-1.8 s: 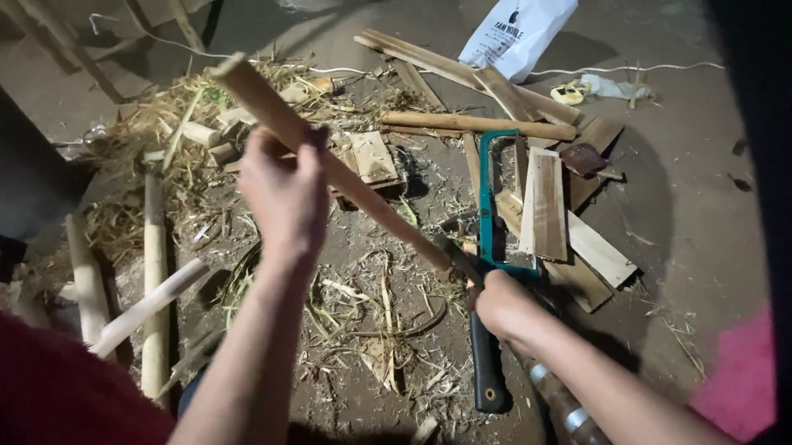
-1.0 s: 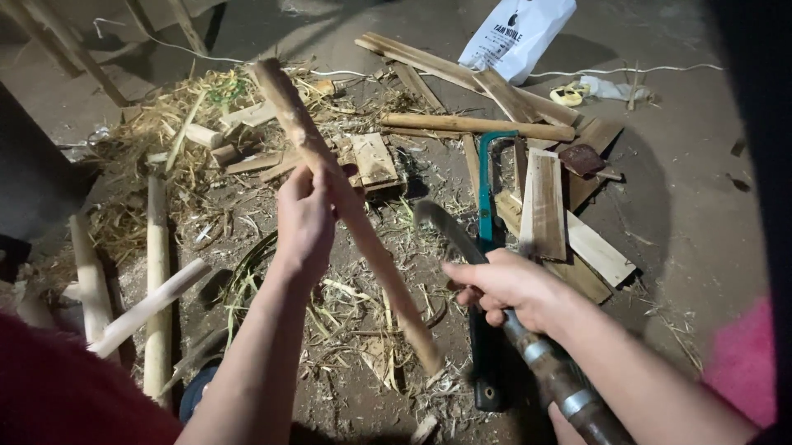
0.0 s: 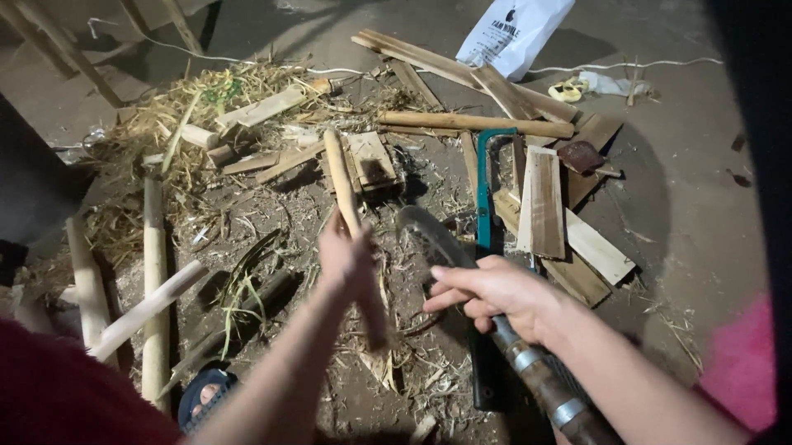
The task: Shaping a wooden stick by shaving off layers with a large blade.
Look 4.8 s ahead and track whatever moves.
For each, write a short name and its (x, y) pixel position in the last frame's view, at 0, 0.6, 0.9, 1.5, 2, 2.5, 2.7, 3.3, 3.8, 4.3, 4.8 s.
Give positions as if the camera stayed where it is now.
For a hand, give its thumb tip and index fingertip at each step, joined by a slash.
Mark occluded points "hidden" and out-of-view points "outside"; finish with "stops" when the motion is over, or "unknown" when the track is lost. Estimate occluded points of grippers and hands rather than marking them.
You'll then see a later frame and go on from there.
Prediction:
peeled wooden stick: (355, 235) (307, 171) (300, 235) (301, 229) (348, 317) (353, 198) (333, 168) (321, 178) (307, 160) (333, 154) (287, 141)
curved billhook blade with wooden handle: (499, 324) (501, 322) (530, 305) (531, 320) (530, 322) (502, 337) (508, 337) (499, 333) (471, 319) (483, 316) (495, 327)
wooden chopping block: (371, 163) (380, 170) (415, 202) (417, 245) stops
long flat wooden slat: (334, 171) (350, 180) (383, 226) (400, 325) stops
left hand: (366, 227)/(350, 209) (324, 184)/(315, 178) (310, 239)/(309, 239) (325, 223)/(341, 195) (372, 293)/(370, 294) (375, 224)/(366, 213) (388, 211)/(364, 189) (333, 142)/(296, 115) (321, 155)/(286, 137) (356, 156)/(336, 126) (290, 122)/(272, 109)
right hand: (437, 273)/(438, 294) (446, 280)/(452, 299) (477, 249)/(468, 270) (482, 256)/(473, 279) (484, 263)/(481, 282) (446, 275)/(456, 282) (457, 269)/(466, 281) (454, 276)/(453, 281) (431, 269)/(421, 270) (455, 277)/(445, 265) (457, 274)/(450, 282)

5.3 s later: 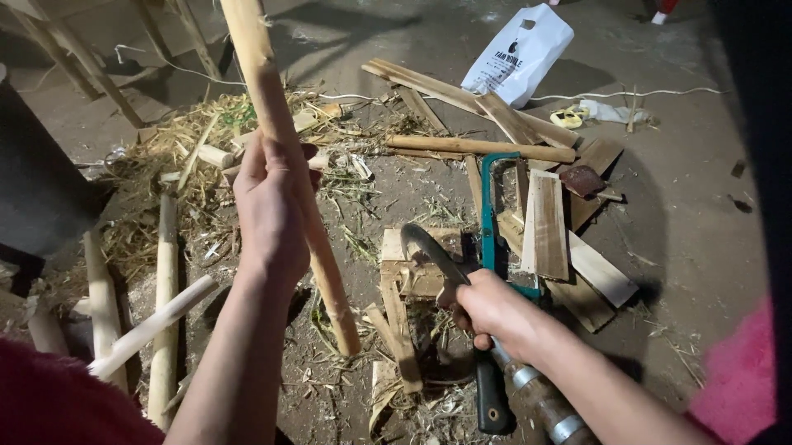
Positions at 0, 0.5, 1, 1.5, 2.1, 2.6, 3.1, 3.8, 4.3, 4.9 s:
peeled wooden stick: (295, 173) (299, 188) (374, 196) (326, 187) (323, 193) (344, 182) (310, 201) (326, 195) (330, 195) (322, 175)
curved billhook blade with wooden handle: (495, 344) (493, 346) (503, 341) (505, 338) (461, 327) (481, 335) (482, 331) (458, 299) (484, 321) (479, 317)
left hand: (271, 137)/(281, 120) (243, 119)/(309, 119) (391, 194)/(374, 197) (345, 153)/(303, 127) (275, 142)/(251, 108) (341, 136)/(316, 137) (207, 85)/(228, 114) (261, 112)/(260, 152) (279, 113)/(287, 143) (247, 54)/(238, 67)
right hand: (458, 294)/(447, 299) (443, 290)/(448, 304) (461, 288)/(461, 294) (451, 283)/(464, 290) (414, 273)/(410, 287) (440, 293)/(436, 318) (446, 315)/(445, 310) (411, 273)/(413, 311) (439, 284)/(440, 279) (429, 279)/(443, 285)

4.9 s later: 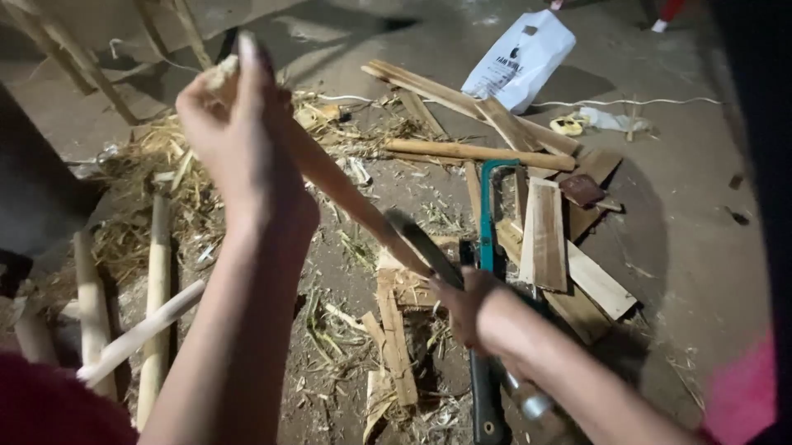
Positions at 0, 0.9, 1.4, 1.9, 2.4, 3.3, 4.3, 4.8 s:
peeled wooden stick: (328, 179) (312, 228) (322, 226) (348, 206) (348, 217) (348, 223) (344, 228) (351, 229)
curved billhook blade with wooden handle: (483, 328) (455, 320) (466, 320) (463, 314) (506, 345) (501, 342) (482, 336) (501, 344)
left hand: (255, 51)/(243, 64) (192, 135)/(200, 135) (208, 122)/(227, 144) (262, 84)/(250, 107) (267, 102)/(240, 121) (274, 126)/(258, 137) (270, 131)/(247, 146) (277, 135)/(256, 150)
right hand: (433, 287)/(446, 293) (423, 294)/(418, 293) (430, 292)/(422, 305) (437, 287)/(427, 297) (462, 293)/(456, 314) (480, 296)/(459, 302) (458, 291)/(442, 298) (478, 290)/(468, 305)

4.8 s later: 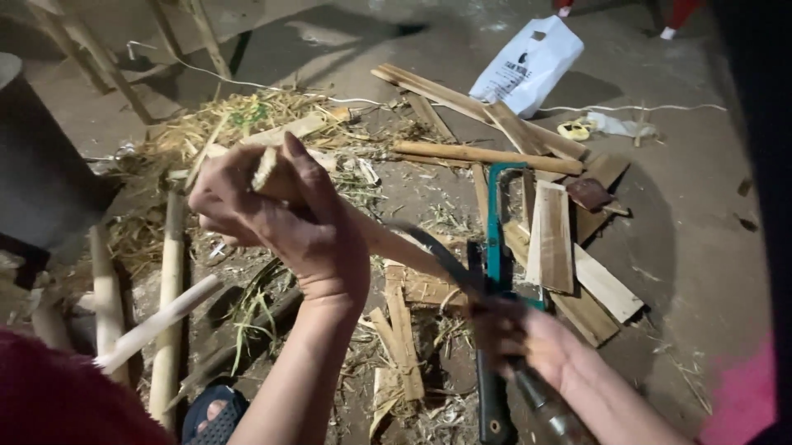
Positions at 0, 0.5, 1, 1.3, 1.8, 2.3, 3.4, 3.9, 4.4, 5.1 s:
peeled wooden stick: (361, 230) (358, 239) (350, 232) (345, 233) (326, 232) (326, 236) (335, 237) (329, 241) (346, 233) (334, 232)
curved billhook blade with wooden handle: (505, 346) (510, 345) (501, 346) (493, 348) (508, 353) (513, 337) (501, 337) (516, 336) (507, 333) (502, 328)
left hand: (292, 138)/(271, 153) (286, 142)/(269, 166) (274, 144)/(259, 161) (271, 142)/(262, 156) (218, 121)/(238, 147) (219, 174)/(239, 207) (222, 163)/(251, 183) (215, 163)/(250, 187) (259, 154)/(263, 180) (251, 161)/(249, 183)
right hand: (482, 292)/(472, 307) (489, 309)/(500, 322) (475, 303)/(467, 315) (477, 305)/(478, 321) (487, 307)/(473, 323) (485, 292)/(481, 304) (477, 291)/(474, 305) (496, 292)/(489, 303) (488, 287)/(482, 303) (481, 289)/(479, 300)

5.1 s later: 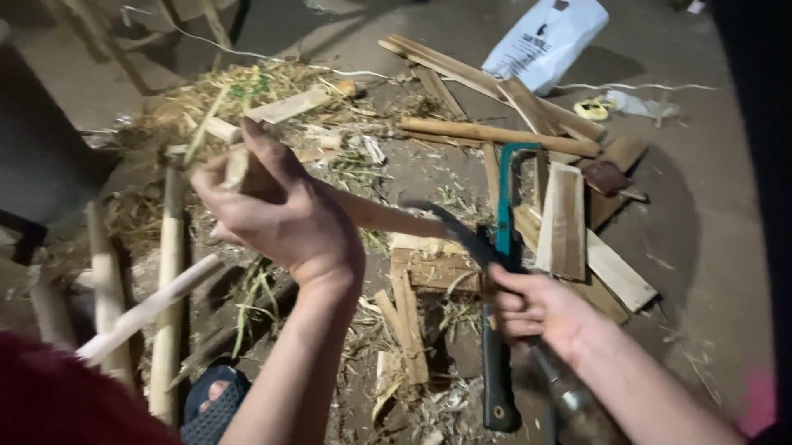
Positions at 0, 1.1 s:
peeled wooden stick: (344, 206) (375, 166)
curved billhook blade with wooden handle: (516, 311) (523, 296)
left hand: (255, 126)/(254, 152) (315, 70)/(300, 69)
right hand: (495, 271)/(493, 282) (484, 263)/(474, 276)

